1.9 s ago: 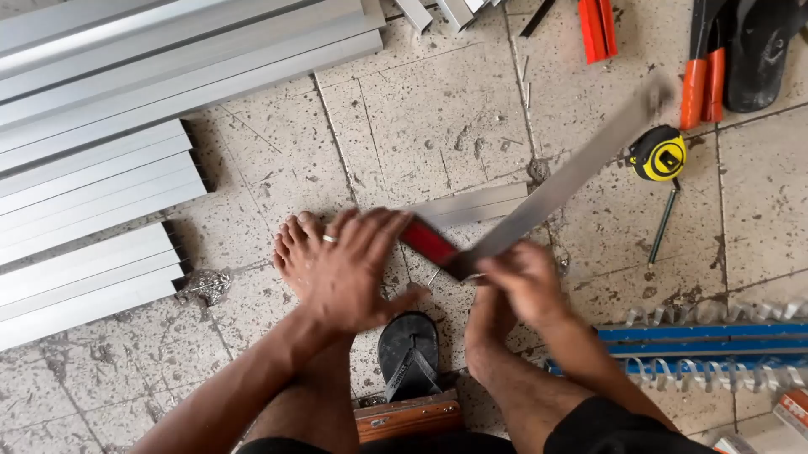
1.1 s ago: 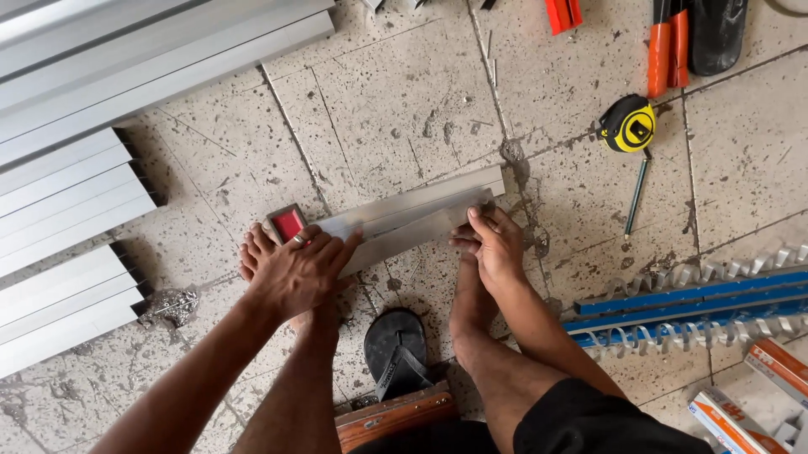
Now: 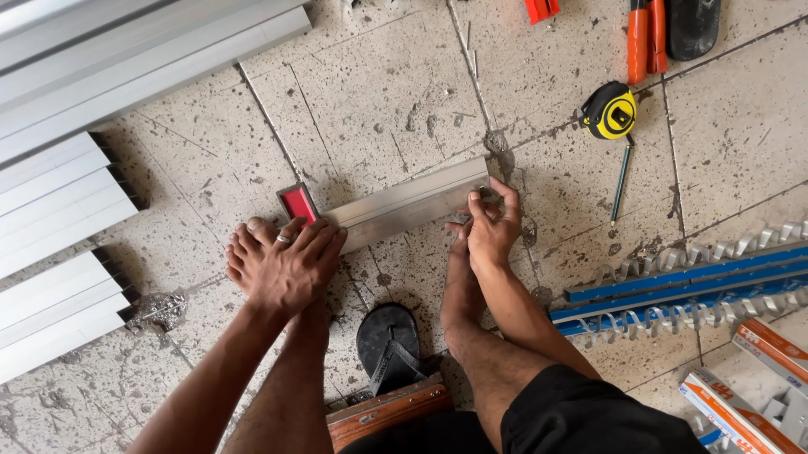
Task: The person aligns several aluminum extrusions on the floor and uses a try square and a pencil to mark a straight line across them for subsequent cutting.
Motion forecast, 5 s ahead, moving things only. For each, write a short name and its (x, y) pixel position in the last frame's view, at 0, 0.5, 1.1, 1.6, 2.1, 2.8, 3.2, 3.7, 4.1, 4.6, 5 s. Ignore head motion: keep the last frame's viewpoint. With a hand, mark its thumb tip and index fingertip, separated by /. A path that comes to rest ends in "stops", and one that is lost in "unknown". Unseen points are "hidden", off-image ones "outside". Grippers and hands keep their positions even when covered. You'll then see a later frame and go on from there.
try square with red handle: (391, 218) (388, 219) (392, 214) (375, 224) (365, 230) (362, 231) (377, 221) (340, 145) (339, 163) (328, 163) (328, 159)
green pencil: (621, 182) (621, 182) (614, 170) (417, 179) (395, 191) (394, 192) (440, 208) (405, 234) (392, 228) (385, 223) (387, 222)
left hand: (318, 254)/(317, 226) (313, 252)/(283, 228) (334, 256)/(346, 228) (315, 248)/(319, 248) (319, 247)/(323, 249) (318, 250)/(323, 252) (327, 245)/(329, 245) (361, 215)/(348, 218) (343, 226)/(331, 210) (340, 273)/(349, 222) (345, 267)/(354, 218)
right hand: (479, 195)/(497, 179) (517, 184)/(551, 177) (607, 194)/(620, 182) (386, 196)/(403, 183) (369, 206)/(382, 200) (369, 207)/(381, 202) (441, 161)/(430, 192) (383, 247)/(372, 247) (359, 245)/(362, 237) (364, 240)/(361, 239) (370, 237)/(366, 235)

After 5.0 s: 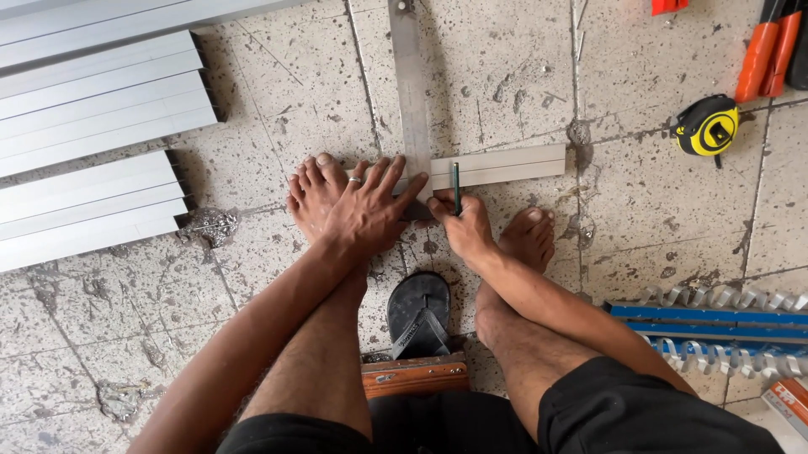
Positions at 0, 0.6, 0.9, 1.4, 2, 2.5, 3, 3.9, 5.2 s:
try square with red handle: (414, 113) (414, 112) (413, 116) (413, 112) (412, 114) (549, 138) (648, 180) (658, 173) (658, 173)
green pencil: (457, 190) (456, 191) (508, 196) (448, 213) (464, 205) (618, 219) (692, 259) (695, 249) (695, 249)
left hand: (404, 225)/(426, 178) (403, 227)/(427, 176) (403, 228)/(421, 179) (403, 226)/(421, 182) (404, 226)/(423, 176) (411, 230)/(391, 165) (312, 217)/(297, 175) (355, 219)/(343, 183) unknown
right hand: (434, 202)/(429, 199) (437, 198)/(433, 209) (503, 181)/(476, 188) (438, 204)/(431, 187) (450, 210)/(452, 229) (583, 210)/(584, 207) (665, 261)/(677, 253) outside outside

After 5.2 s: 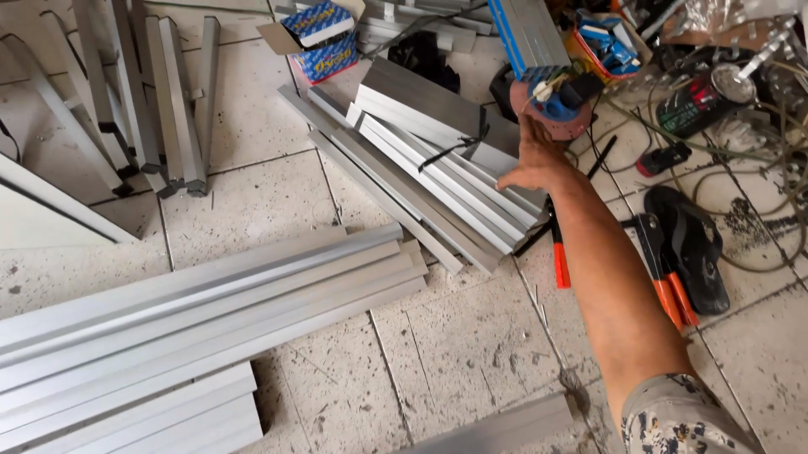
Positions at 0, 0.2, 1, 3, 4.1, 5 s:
tied bundle of gray aluminum bars: (448, 120) (450, 121) (511, 129) (729, 351) stops
tied bundle of whitish aluminum channels: (442, 177) (442, 177) (442, 177) (422, 162) (640, 219) (640, 219)
bunch of loose aluminum bars of mixed lengths: (385, 187) (385, 187) (385, 187) (385, 187) (385, 187) (378, 172)
right hand: (490, 187)/(523, 118) (495, 181)/(519, 115) (575, 225)/(635, 116) (438, 227)/(479, 175) (538, 216)/(581, 187) (403, 225)/(425, 184)

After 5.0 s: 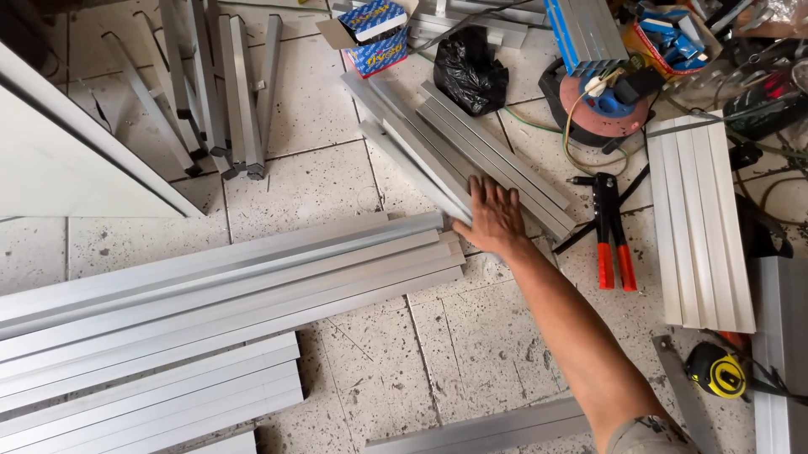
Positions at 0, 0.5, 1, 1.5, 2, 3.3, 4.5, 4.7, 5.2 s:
short aluminum bar: (492, 439) (492, 439) (492, 439) (492, 439) outside outside outside stops
bunch of loose aluminum bars of mixed lengths: (427, 164) (435, 158) (546, 280) (480, 371) (475, 369) (469, 372) (466, 401) (463, 396) (466, 392)
right hand: (449, 216)/(473, 177) (467, 216)/(492, 180) (621, 358)/(649, 298) (545, 403)/(528, 355) (539, 388)/(535, 361) (488, 408)/(478, 364) (504, 448)/(474, 382) (490, 445)/(461, 380) (475, 391)/(457, 376)

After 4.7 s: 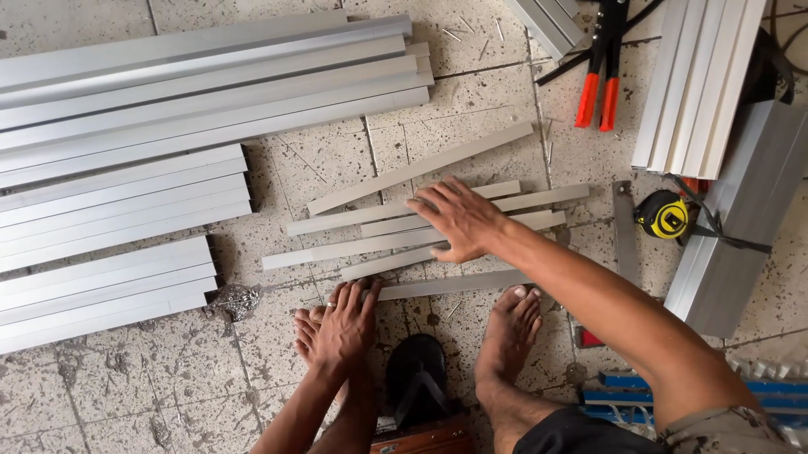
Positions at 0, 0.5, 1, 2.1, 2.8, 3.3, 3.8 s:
try square with red handle: (626, 248) (626, 248) (626, 248) (626, 248) (626, 256) (605, 225) (583, 208)
short aluminum bar: (423, 256) (438, 238) stops
bunch of loose aluminum bars of mixed lengths: (410, 214) (412, 209) (417, 205) (442, 199) (441, 205) (436, 201) (428, 192)
left hand: (363, 322)/(376, 282) (365, 312)/(376, 282) (282, 263)/(241, 239) (379, 246)/(345, 191) (453, 260)/(427, 185) (424, 262)/(425, 198) (446, 316)/(447, 253)
right hand: (430, 258)/(409, 198) (421, 208)/(403, 191) (431, 193)/(425, 173) (638, 251)/(658, 246) (639, 301)/(642, 296) (606, 270)/(605, 266) (582, 263)/(580, 254)

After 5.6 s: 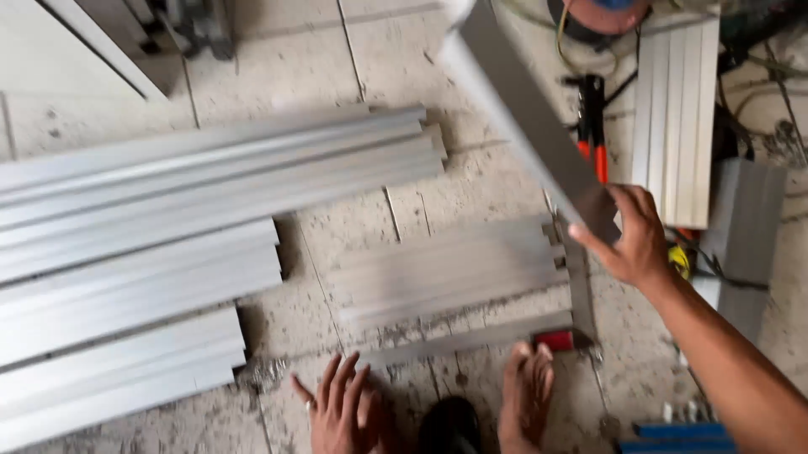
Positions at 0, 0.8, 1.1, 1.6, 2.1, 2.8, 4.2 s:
try square with red handle: (578, 277) (578, 277) (578, 277) (578, 277) (594, 258) (583, 257) (581, 256)
short aluminum bar: (454, 343) (454, 343) (454, 343) (454, 343) (461, 340) (467, 335) (483, 335)
short aluminum bar: (448, 300) (448, 300) (448, 300) (448, 300) (448, 300) (448, 300) (465, 288)
bunch of loose aluminum bars of mixed lengths: (444, 261) (444, 261) (444, 261) (444, 261) (444, 261) (444, 261) (455, 247)
bunch of short aluminum bars: (530, 120) (470, 330) (470, 316) (477, 317) stops
left hand: (471, 410)/(504, 365) (414, 412)/(435, 391) (409, 408)/(427, 375) (396, 362)/(343, 317) (388, 346)/(339, 309) (387, 328)/(343, 299) (397, 267)/(362, 234)
right hand: (578, 229)/(605, 186) (565, 341)/(549, 291) (551, 330)/(544, 278) (593, 309)/(627, 284) (584, 337)/(600, 324) (595, 320)/(589, 310) (585, 309)/(582, 299)

